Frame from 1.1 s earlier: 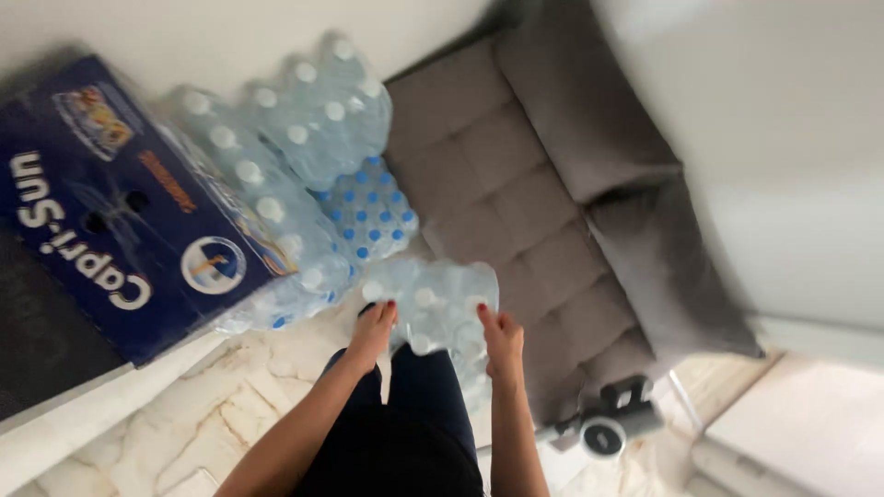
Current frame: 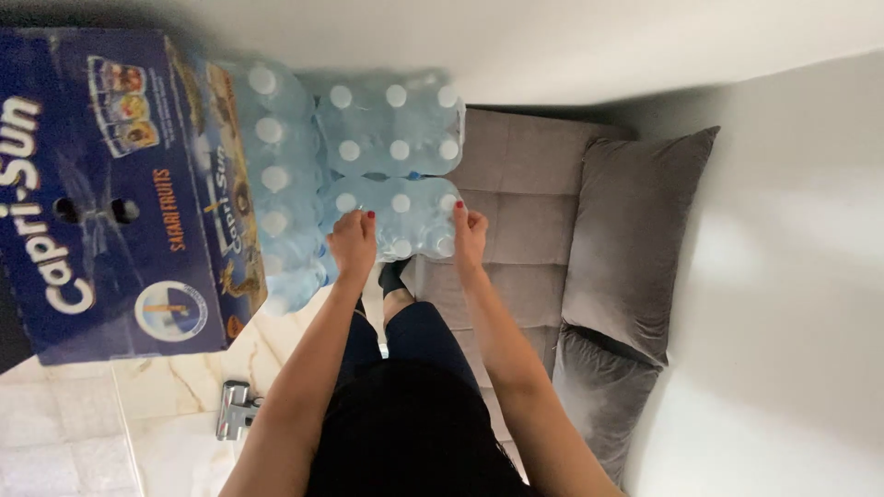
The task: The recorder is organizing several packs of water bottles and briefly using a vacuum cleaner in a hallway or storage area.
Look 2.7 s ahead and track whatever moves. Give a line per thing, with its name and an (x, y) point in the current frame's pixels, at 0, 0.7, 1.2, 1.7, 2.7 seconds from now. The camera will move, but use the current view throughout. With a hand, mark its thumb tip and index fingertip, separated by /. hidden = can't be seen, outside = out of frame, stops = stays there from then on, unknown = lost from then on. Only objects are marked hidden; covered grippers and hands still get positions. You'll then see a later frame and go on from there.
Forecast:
shrink-wrapped pack of white-capped water bottles: (395, 217) (416, 252) stops
shrink-wrapped pack of white-capped water bottles: (391, 402) (391, 402) (391, 402) (391, 402) (325, 422)
left hand: (372, 215)/(364, 219) (433, 364)/(436, 347) (407, 457)/(406, 446) (407, 434)/(401, 422) (367, 471)/(362, 465)
right hand: (459, 207)/(460, 215) (495, 379)/(478, 378) outside (411, 456)/(409, 460) outside

